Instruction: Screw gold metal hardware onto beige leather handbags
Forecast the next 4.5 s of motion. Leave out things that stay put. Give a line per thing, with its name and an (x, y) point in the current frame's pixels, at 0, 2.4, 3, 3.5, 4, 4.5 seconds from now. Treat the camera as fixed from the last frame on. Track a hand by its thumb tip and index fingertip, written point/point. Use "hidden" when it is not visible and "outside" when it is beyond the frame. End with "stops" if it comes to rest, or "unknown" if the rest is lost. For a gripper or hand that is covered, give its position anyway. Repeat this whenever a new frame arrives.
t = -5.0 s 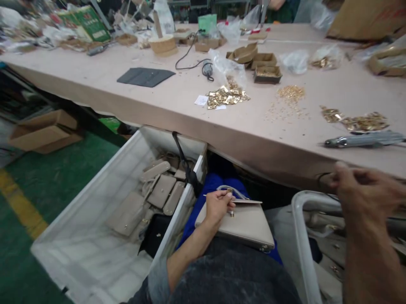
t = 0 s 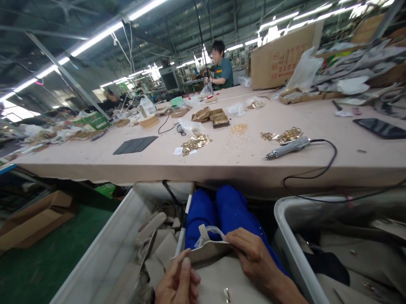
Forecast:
beige leather handbag: (219, 277) (200, 230) (208, 224) (211, 234) (205, 244) (207, 247)
left hand: (190, 255)/(192, 248) (185, 210)/(185, 213) (198, 206)/(200, 215) unknown
right hand: (235, 244)/(223, 245) (223, 224)/(211, 221) (222, 216)/(213, 217) (225, 223)/(215, 221) (215, 221)/(214, 218) (218, 223)/(219, 220)

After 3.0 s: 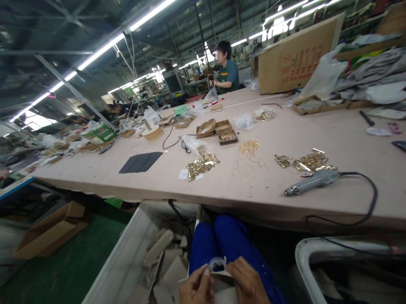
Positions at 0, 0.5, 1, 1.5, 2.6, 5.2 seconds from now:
beige leather handbag: (221, 291) outside outside outside outside outside
right hand: (236, 274)/(226, 275) (239, 281)/(229, 278) (228, 280)/(227, 273) (232, 280)/(232, 273) outside/(236, 296) unknown

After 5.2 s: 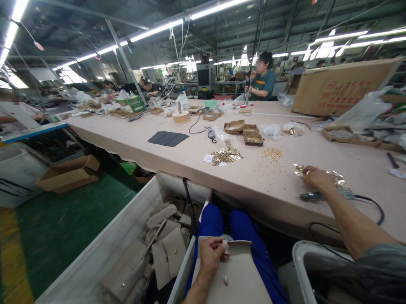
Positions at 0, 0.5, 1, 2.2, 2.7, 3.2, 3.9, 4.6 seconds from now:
beige leather handbag: (236, 274) (234, 274) (234, 283) (237, 278) (236, 280) (236, 283) (234, 283) (239, 284)
gold clasp piece: hidden (261, 201) (230, 247) (232, 246) (228, 247) (230, 256) (232, 258) (235, 259)
left hand: (228, 243)/(225, 240) (230, 243)/(228, 242) (232, 247)/(232, 244) (232, 246)/(232, 243) (231, 249)/(227, 246) (232, 253)/(230, 250) (232, 253)/(231, 257) (236, 253)/(233, 256)

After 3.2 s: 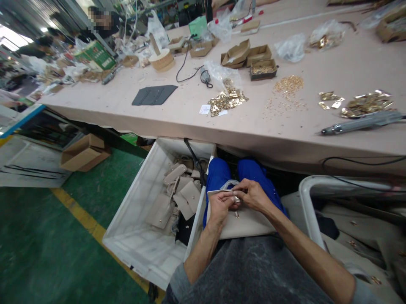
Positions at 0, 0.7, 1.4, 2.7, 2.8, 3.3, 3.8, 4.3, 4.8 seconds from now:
gold clasp piece: (236, 199) (238, 200) (241, 201) (235, 196) (235, 195) (237, 191) (239, 191) (238, 190) (234, 186)
left hand: (237, 197)/(235, 194) (238, 197)/(237, 200) (241, 196)/(238, 199) (235, 189)/(231, 195) (236, 190)/(234, 197) (238, 188)/(242, 191) (238, 188)/(240, 192) (238, 188)/(241, 194) (238, 186)/(238, 186)
right hand: (234, 191)/(232, 193) (236, 194)/(235, 195) (239, 195)/(244, 194) (241, 198)/(233, 196) (240, 193)/(235, 195) (238, 185)/(236, 189) (240, 186)/(234, 186) (236, 186)/(236, 190) (236, 178)/(234, 182)

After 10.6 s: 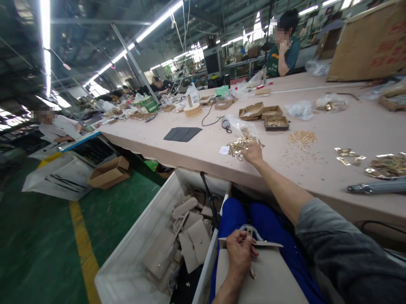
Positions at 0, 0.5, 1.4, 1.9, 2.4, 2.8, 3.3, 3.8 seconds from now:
gold backing plate: hidden hidden (261, 220) (259, 232) (258, 229) (255, 231) (253, 233) (254, 236)
left hand: (253, 234)/(253, 240) (253, 234)/(253, 239) (253, 231)/(252, 236) (254, 230)/(253, 234) (254, 228)/(254, 231) (253, 230)/(257, 233) (253, 236)/(258, 238) (253, 235)/(258, 237)

